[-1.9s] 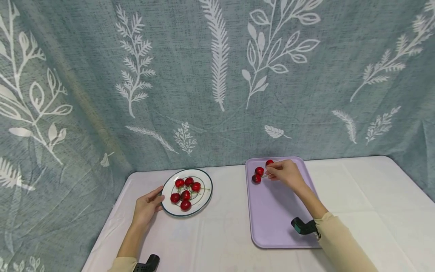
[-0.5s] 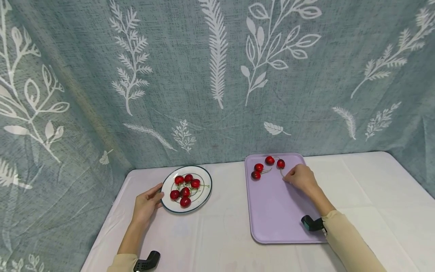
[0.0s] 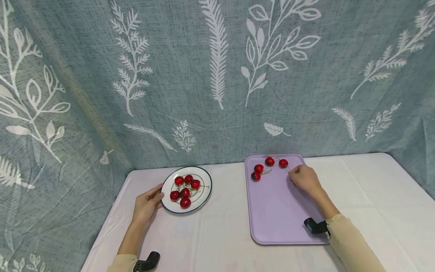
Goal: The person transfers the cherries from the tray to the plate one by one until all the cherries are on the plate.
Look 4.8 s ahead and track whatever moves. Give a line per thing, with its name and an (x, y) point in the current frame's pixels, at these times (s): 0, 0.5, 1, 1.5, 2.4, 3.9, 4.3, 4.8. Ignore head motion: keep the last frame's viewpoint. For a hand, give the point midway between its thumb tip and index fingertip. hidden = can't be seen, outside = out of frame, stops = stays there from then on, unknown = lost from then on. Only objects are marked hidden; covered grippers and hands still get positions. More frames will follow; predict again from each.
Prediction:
red cherry: (283, 163) (278, 156) (264, 167) (249, 171) (228, 184) (195, 199) stops
right hand: (281, 175) (281, 165) (270, 164) (255, 164) (229, 172) (198, 185) (197, 182) (204, 180)

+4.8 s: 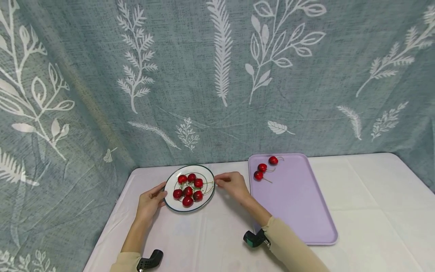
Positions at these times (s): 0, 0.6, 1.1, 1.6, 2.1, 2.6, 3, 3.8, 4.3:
red cherry: (258, 175) (258, 175) (258, 175) (258, 175) (258, 176) (261, 171) (262, 171) (241, 174) (220, 182)
right hand: (207, 178) (226, 183) (251, 175) (261, 177) (261, 182) (261, 180) (261, 178) (245, 174) (225, 180)

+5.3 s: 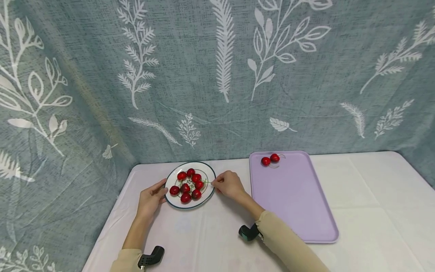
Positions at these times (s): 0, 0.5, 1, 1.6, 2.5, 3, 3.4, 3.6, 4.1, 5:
red cherry: (265, 161) (265, 161) (265, 161) (265, 161) (265, 161) (265, 161) (267, 160) (273, 159) (263, 168) (238, 169)
right hand: (205, 183) (200, 184) (203, 182) (224, 168) (261, 164) (264, 166) (264, 167) (265, 167) (265, 167) (242, 169)

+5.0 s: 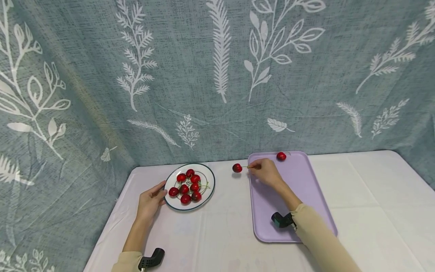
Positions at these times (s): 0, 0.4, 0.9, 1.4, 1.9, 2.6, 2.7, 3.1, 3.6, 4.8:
red cherry: (237, 168) (222, 170) (207, 174) (204, 174) stops
right hand: (241, 168) (225, 170) (210, 174) (207, 171) (201, 173) (212, 171) (215, 169) (231, 161) (261, 150) (274, 148)

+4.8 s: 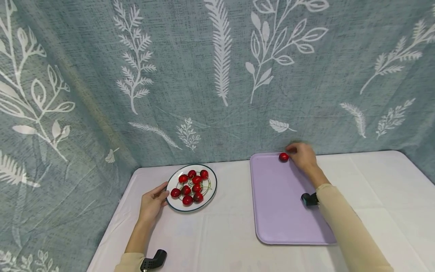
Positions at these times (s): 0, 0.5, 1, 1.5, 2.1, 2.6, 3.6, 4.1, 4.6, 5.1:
red cherry: (283, 157) (283, 154) (284, 158) (280, 161) (263, 161) (248, 168) (221, 177) (212, 183) (203, 184) (203, 184)
right hand: (278, 151) (280, 151) (280, 159) (276, 160) (261, 161) (246, 167) (221, 175) (212, 178) (203, 184) (201, 187)

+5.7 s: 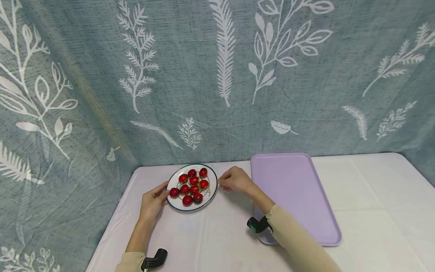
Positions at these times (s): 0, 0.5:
right hand: (210, 181) (231, 167)

